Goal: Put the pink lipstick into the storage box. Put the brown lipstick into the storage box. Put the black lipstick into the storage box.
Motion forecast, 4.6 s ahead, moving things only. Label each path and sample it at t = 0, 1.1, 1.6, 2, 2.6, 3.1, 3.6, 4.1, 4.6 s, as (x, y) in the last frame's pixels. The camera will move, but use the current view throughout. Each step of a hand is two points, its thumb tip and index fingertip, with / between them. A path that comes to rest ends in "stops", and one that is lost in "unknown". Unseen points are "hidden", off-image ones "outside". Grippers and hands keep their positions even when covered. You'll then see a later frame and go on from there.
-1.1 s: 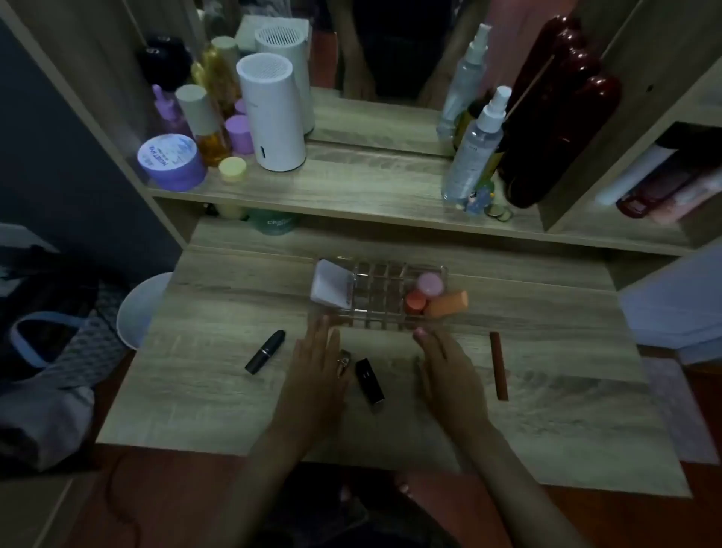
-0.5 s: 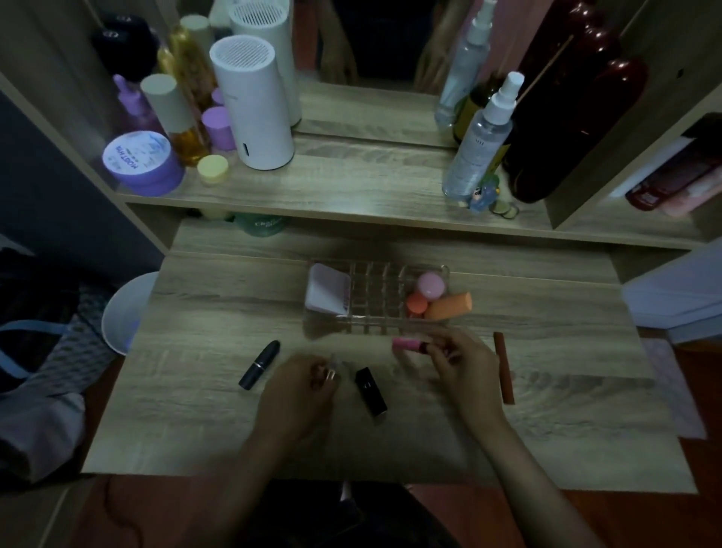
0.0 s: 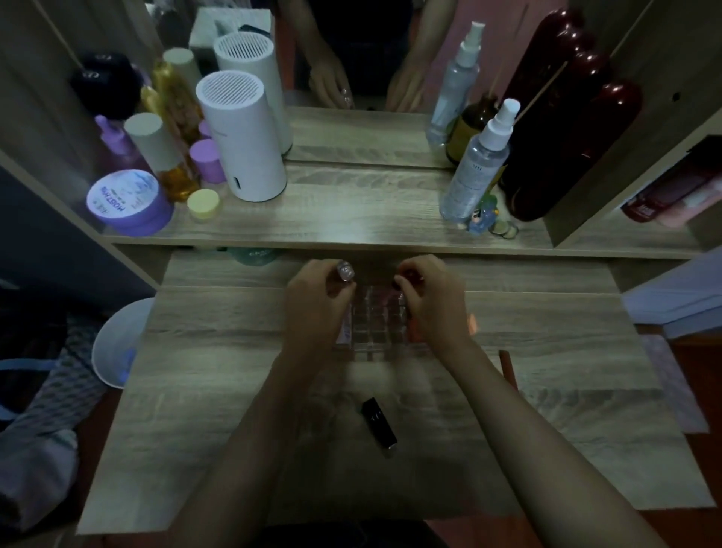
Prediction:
pink lipstick with dark red cap: (404, 282) (381, 288) stops
clear lip gloss with silver cap: (345, 273) (368, 282) stops
long brown lipstick: (509, 373) (502, 378) (507, 422) (507, 376) (402, 288) (398, 285) (401, 292) (408, 300) (408, 300)
black bullet-shaped lipstick: (265, 397) (265, 397) (265, 397) (265, 397) (265, 397) (264, 401) (291, 374) (348, 304) (357, 309)
black rectangular lipstick: (379, 425) (379, 425) (379, 425) (379, 425) (379, 425) (379, 425) (379, 425) (379, 422) (407, 354)
left hand: (351, 284)/(347, 266) (391, 301)/(373, 262) (382, 290)/(370, 258) (376, 316)/(345, 258) (292, 372)/(262, 326) (272, 408)/(256, 368) (299, 382)/(299, 358) (361, 315)/(355, 301) (362, 320)/(362, 305)
right hand: (400, 278)/(399, 272) (481, 363)/(491, 331) (502, 392)/(509, 384) (536, 355)/(541, 344) (403, 297)/(397, 297) (391, 297)/(401, 276) (399, 293)/(402, 282) (370, 431)/(378, 388) (406, 359)/(405, 340)

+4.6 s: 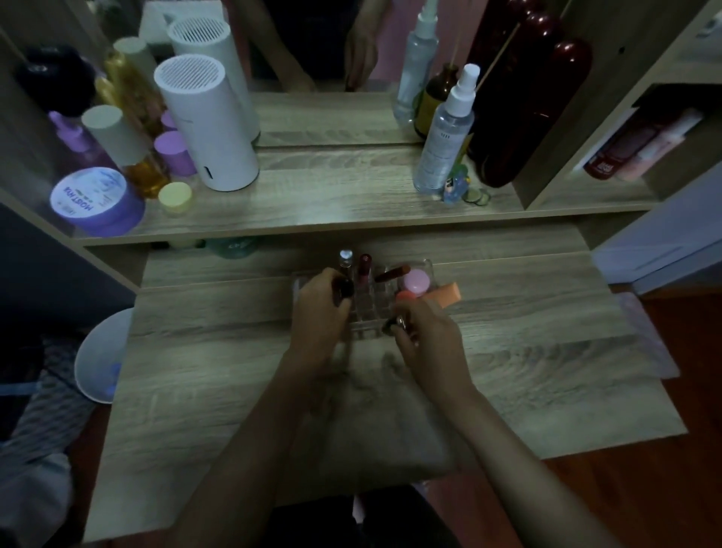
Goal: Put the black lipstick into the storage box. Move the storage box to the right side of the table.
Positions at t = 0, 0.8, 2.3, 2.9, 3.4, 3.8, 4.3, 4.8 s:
clear plastic storage box: (367, 298) (367, 298) (367, 298) (367, 298) (365, 297) (365, 297) (362, 297) (391, 299)
black rectangular lipstick: (396, 325) (367, 290) stops
left hand: (348, 299)/(348, 285) (348, 299)/(344, 284) (347, 268)/(345, 245) (260, 317)/(262, 307) (284, 325)/(292, 316) (285, 325)/(297, 316) (291, 334)/(286, 316) (324, 335)/(316, 312)
right hand: (396, 330)/(393, 312) (371, 294)/(358, 278) (384, 261)/(386, 242) (487, 286)/(472, 288) (471, 296)/(445, 303) (469, 299)/(443, 306) (463, 299)/(442, 297) (497, 301)/(474, 298)

